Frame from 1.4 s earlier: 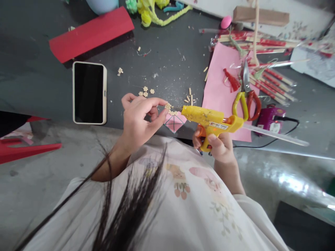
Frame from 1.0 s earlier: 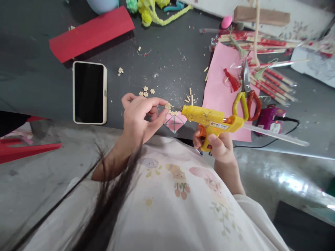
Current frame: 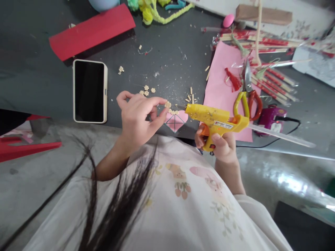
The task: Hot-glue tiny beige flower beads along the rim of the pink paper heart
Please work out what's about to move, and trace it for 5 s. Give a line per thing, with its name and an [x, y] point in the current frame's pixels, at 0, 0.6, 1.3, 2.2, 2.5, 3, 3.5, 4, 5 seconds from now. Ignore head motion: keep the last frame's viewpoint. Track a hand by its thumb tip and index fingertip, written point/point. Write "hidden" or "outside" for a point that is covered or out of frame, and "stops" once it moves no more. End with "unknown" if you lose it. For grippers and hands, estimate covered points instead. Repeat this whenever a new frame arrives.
yellow hot glue gun: [216, 120] [215, 117] [200, 109] [190, 106] [190, 106] [185, 107] [187, 106] [182, 105] [187, 105]
left hand: [166, 106]/[166, 105] [164, 109]/[163, 108] [166, 111]/[165, 112] [168, 110]/[166, 113] [169, 110]/[165, 113] [168, 112]/[165, 113] [167, 113]/[166, 111] [166, 112]/[166, 112] [169, 112]/[166, 115]
right hand: [214, 134]/[199, 133] [211, 130]/[197, 128] [195, 118]/[189, 129] [187, 117]/[182, 130] [186, 115]/[181, 128] [182, 117]/[180, 130] [183, 117]/[183, 129] [178, 116]/[180, 129] [183, 114]/[184, 127]

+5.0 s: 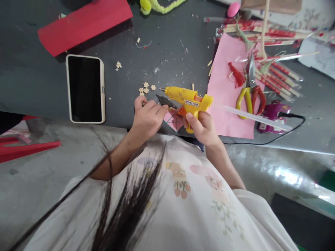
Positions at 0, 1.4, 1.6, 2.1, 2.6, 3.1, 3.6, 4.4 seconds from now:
yellow hot glue gun: [189, 102] [206, 100] [202, 102] [201, 103] [201, 103] [201, 103] [198, 101] [184, 103]
right hand: [186, 113]/[186, 126] [201, 112]/[196, 125] [198, 113]/[194, 127] [198, 114]/[195, 128] [198, 113]/[195, 128] [198, 113]/[193, 125] [195, 113]/[190, 125] [182, 113]/[184, 128]

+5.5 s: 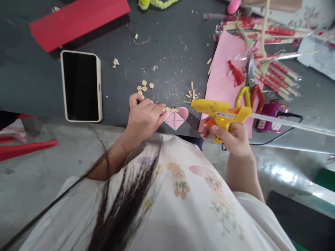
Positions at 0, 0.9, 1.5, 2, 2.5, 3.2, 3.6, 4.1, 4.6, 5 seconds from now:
yellow hot glue gun: [220, 114] [218, 117] [199, 103] [198, 102] [195, 103] [193, 104] [193, 104] [192, 104] [197, 102] [203, 103]
right hand: [210, 126]/[204, 126] [209, 128]/[203, 127] [190, 115]/[185, 120] [187, 113]/[183, 116] [186, 114]/[179, 114] [183, 114]/[177, 111] [184, 115]/[178, 112] [184, 115]/[177, 112] [190, 114]/[182, 115] [194, 115]/[187, 114]

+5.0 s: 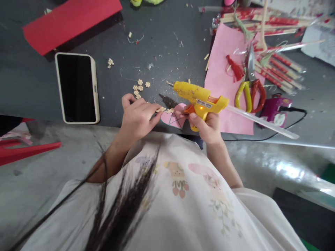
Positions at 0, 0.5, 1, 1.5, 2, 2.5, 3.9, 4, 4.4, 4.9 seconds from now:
yellow hot glue gun: [200, 100] [203, 118] [200, 120] [200, 120] [200, 120] [203, 118] [195, 102] stops
right hand: [191, 114]/[184, 113] [195, 130]/[191, 131] [192, 132]/[190, 135] [193, 132]/[191, 137] [193, 131]/[190, 133] [195, 130]/[191, 129] [187, 114]/[181, 115] stops

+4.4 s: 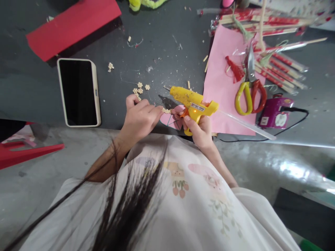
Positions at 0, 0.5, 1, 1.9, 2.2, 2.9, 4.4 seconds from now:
yellow hot glue gun: [194, 105] [194, 105] [194, 104] [199, 104] stops
right hand: [185, 116]/[181, 117] [186, 116]/[182, 118] [185, 117]/[181, 118] [189, 115]/[184, 116] [189, 117]/[185, 118] [191, 119]/[186, 122] [190, 117]/[186, 122]

